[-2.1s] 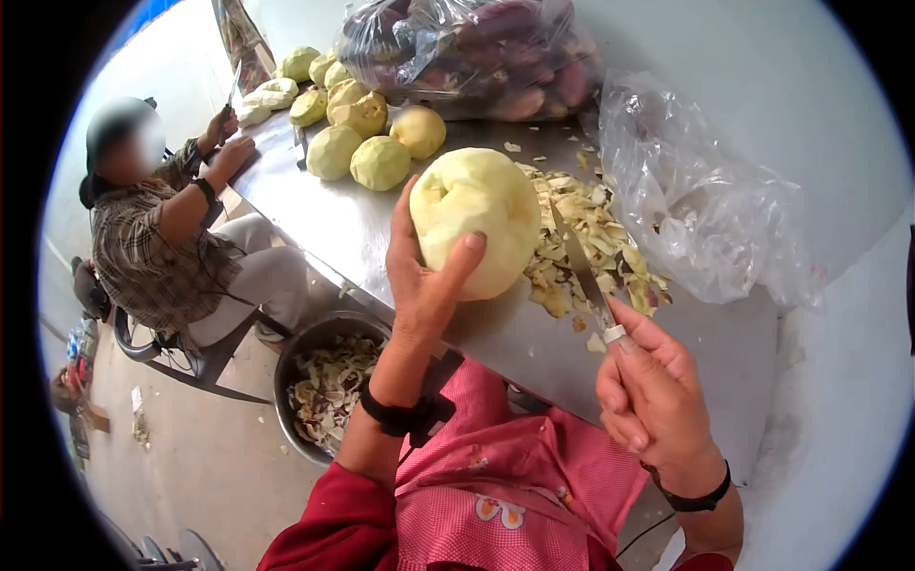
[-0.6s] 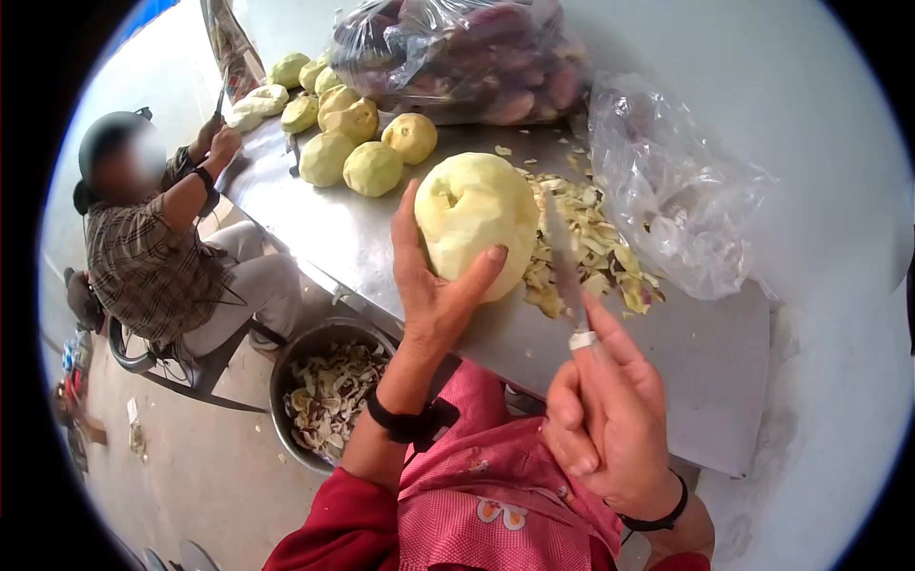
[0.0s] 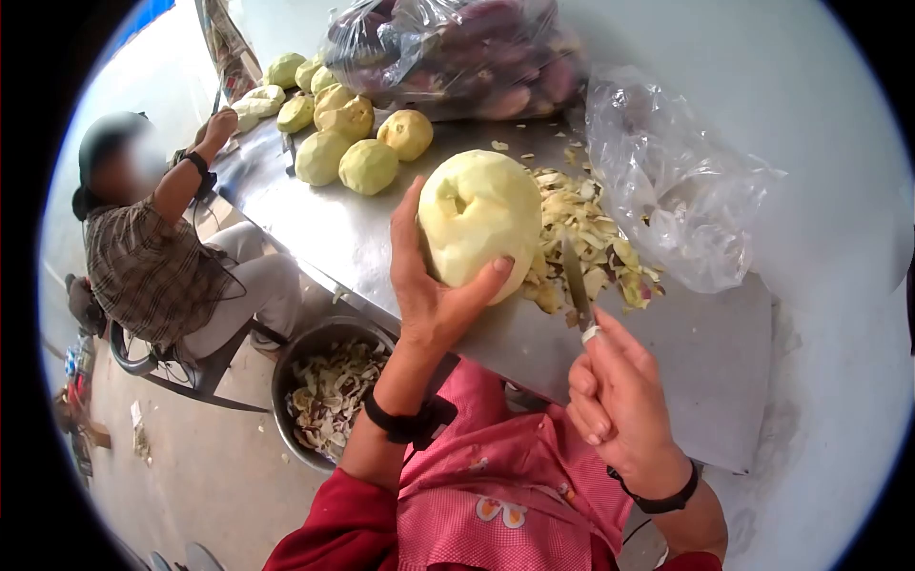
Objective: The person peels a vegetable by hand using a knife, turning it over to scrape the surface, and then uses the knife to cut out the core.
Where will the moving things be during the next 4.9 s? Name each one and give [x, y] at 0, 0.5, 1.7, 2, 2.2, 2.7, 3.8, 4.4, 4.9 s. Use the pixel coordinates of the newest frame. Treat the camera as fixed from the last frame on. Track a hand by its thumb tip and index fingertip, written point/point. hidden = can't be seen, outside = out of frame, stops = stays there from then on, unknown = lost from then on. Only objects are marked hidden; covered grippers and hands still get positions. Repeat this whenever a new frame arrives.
large peeled pale yellow vegetable: [479, 226] [454, 216] [472, 215] [475, 215] [477, 216] [487, 215] [510, 234] [503, 234] [498, 235]
steel kitchen knife: [578, 290] [667, 224] [587, 260] [583, 258] [574, 264] [573, 257] [585, 250] [567, 268] [579, 253]
left hand: [505, 253]/[426, 173] [417, 215]/[410, 174] [472, 224]/[422, 171] [467, 227]/[416, 173] [465, 227]/[430, 179] [479, 220]/[439, 172] [500, 240]/[468, 182] unknown
right hand: [598, 329]/[575, 303] [656, 299]/[648, 243] [615, 297]/[617, 259] [612, 300]/[615, 260] [608, 304]/[609, 264] [610, 295]/[609, 253] [628, 293]/[623, 254] [609, 303]/[607, 269] [617, 295]/[616, 261]

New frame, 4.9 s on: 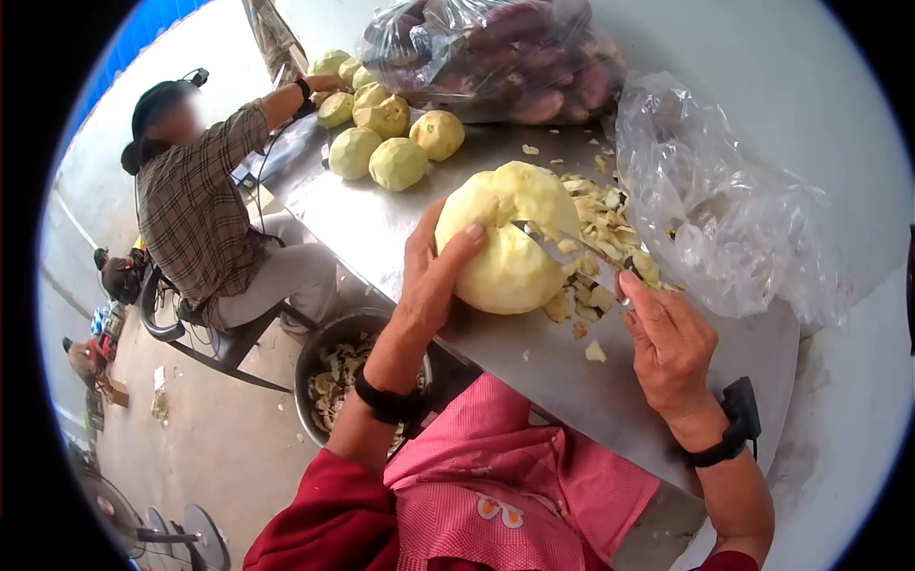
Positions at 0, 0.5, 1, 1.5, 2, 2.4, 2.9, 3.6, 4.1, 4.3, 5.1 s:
large peeled pale yellow vegetable: [508, 237] [507, 240] [428, 199] [446, 209] [450, 213] [452, 216] [413, 200] [498, 224] [515, 248] [519, 253] [502, 256]
steel kitchen knife: [588, 261] [621, 247] [614, 248] [580, 274] [593, 263] [603, 255] [578, 275] [556, 313] [561, 303] [559, 309] [608, 287]
left hand: [477, 221]/[477, 193] [477, 225]/[473, 193] [363, 195]/[426, 170] [378, 193]/[436, 169] [388, 193]/[443, 172] [384, 191]/[453, 173] [382, 197]/[443, 179] [407, 209]/[511, 204] [437, 233]/[520, 233] [443, 236]/[523, 236] [424, 239]/[500, 229]
right hand: [627, 310]/[624, 272] [644, 288]/[626, 272] [639, 294]/[628, 277] [626, 312]/[606, 292] [627, 307]/[612, 286] [625, 299]/[612, 282] [616, 315]/[608, 293] [595, 352]/[609, 311] [598, 352]/[611, 321] [598, 358]/[612, 321] [629, 336]/[633, 308]

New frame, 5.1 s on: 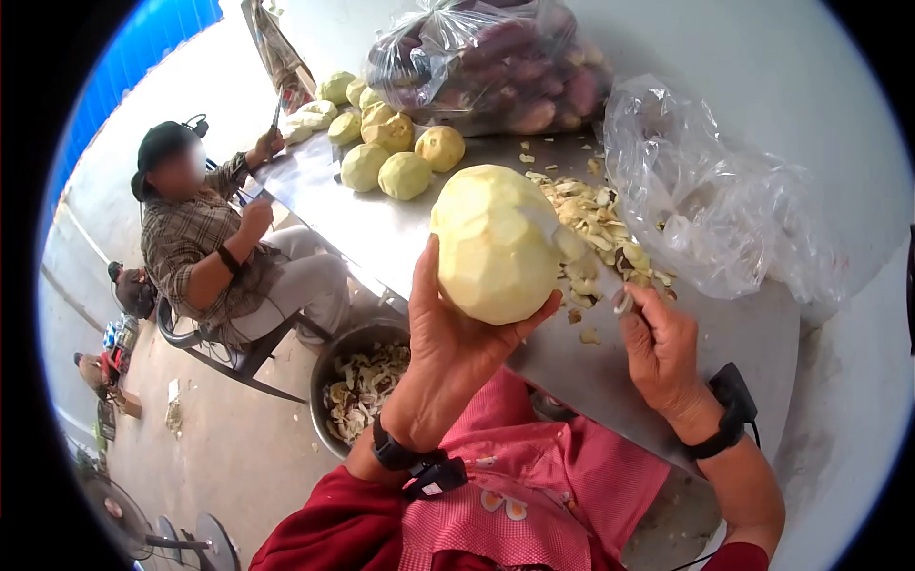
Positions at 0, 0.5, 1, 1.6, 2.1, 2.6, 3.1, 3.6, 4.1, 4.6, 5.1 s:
large peeled pale yellow vegetable: [495, 244] [497, 247] [467, 240] [501, 248] [490, 245] [494, 240] [496, 236] [480, 231] [488, 234] [513, 250] [501, 243]
steel kitchen knife: [592, 268] [601, 249] [580, 275] [562, 288] [564, 283] [567, 280] [582, 254] [621, 248] [563, 282] [616, 245] [577, 278]
left hand: [425, 229]/[493, 223] [427, 232]/[492, 223] [414, 238]/[483, 215] [443, 243]/[514, 229] [415, 238]/[493, 223] [421, 227]/[489, 212] [433, 227]/[485, 208] [412, 228]/[462, 201] [416, 222]/[488, 207] [443, 232]/[498, 219] [444, 232]/[486, 212]
right hand: [614, 311]/[617, 287] [618, 296]/[624, 275] [608, 317]/[611, 294] [601, 322]/[601, 298] [601, 328]/[604, 296] [597, 327]/[601, 294] [614, 296]/[605, 287] [639, 277]/[612, 286] [598, 322]/[603, 292] [643, 287]/[644, 268] [615, 316]/[616, 285]

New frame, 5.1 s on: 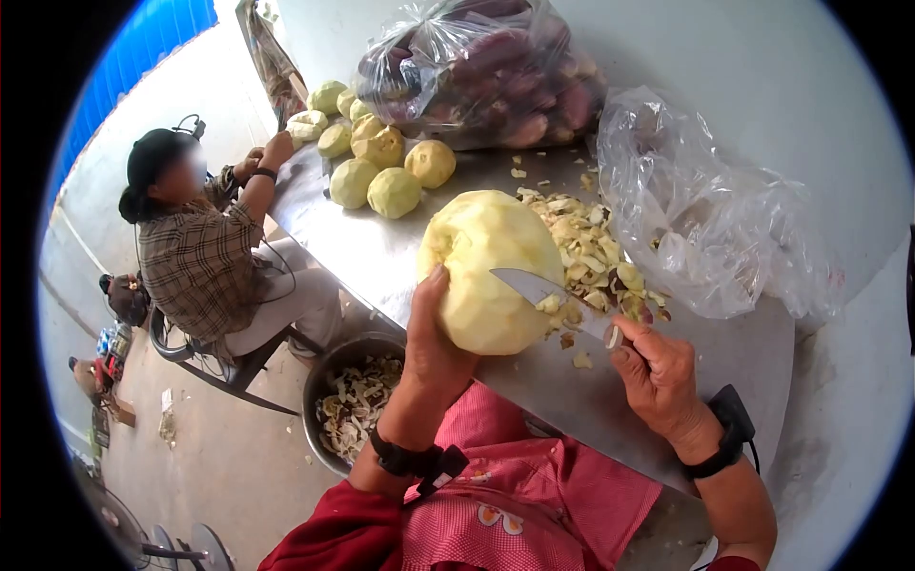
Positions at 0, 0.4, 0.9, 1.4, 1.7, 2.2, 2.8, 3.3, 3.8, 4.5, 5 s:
large peeled pale yellow vegetable: [492, 271] [492, 272] [505, 274] [462, 257] [469, 260] [477, 264] [488, 268] [483, 266] [480, 262] [484, 266] [481, 273]
steel kitchen knife: [569, 307] [580, 288] [584, 286] [584, 292] [558, 321] [593, 288] [556, 327] [582, 300] [574, 281] [590, 279] [562, 311]
left hand: [432, 262]/[476, 237] [432, 261]/[476, 239] [447, 260]/[484, 240] [402, 249]/[470, 235] [401, 253]/[484, 237] unknown
right hand: [608, 346]/[610, 314] [610, 332]/[618, 299] [614, 328]/[620, 302] [612, 330]/[616, 307] [592, 357]/[599, 330] [621, 328]/[622, 308] [591, 362]/[599, 333] [608, 335]/[614, 308] [612, 325]/[599, 321] [617, 323]/[619, 304] [593, 353]/[600, 320]

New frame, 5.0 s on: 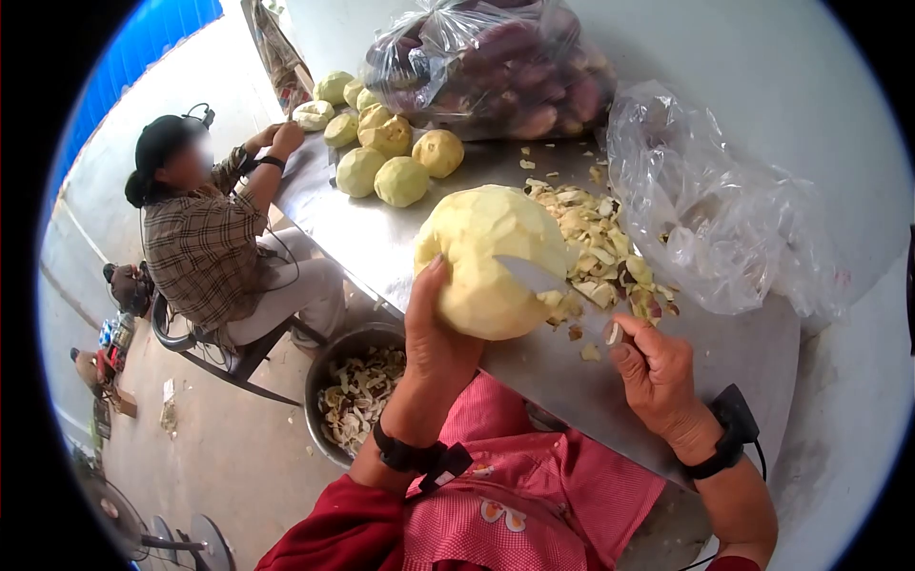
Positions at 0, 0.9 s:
left hand: [433, 255]/[463, 228] [458, 266]/[474, 235]

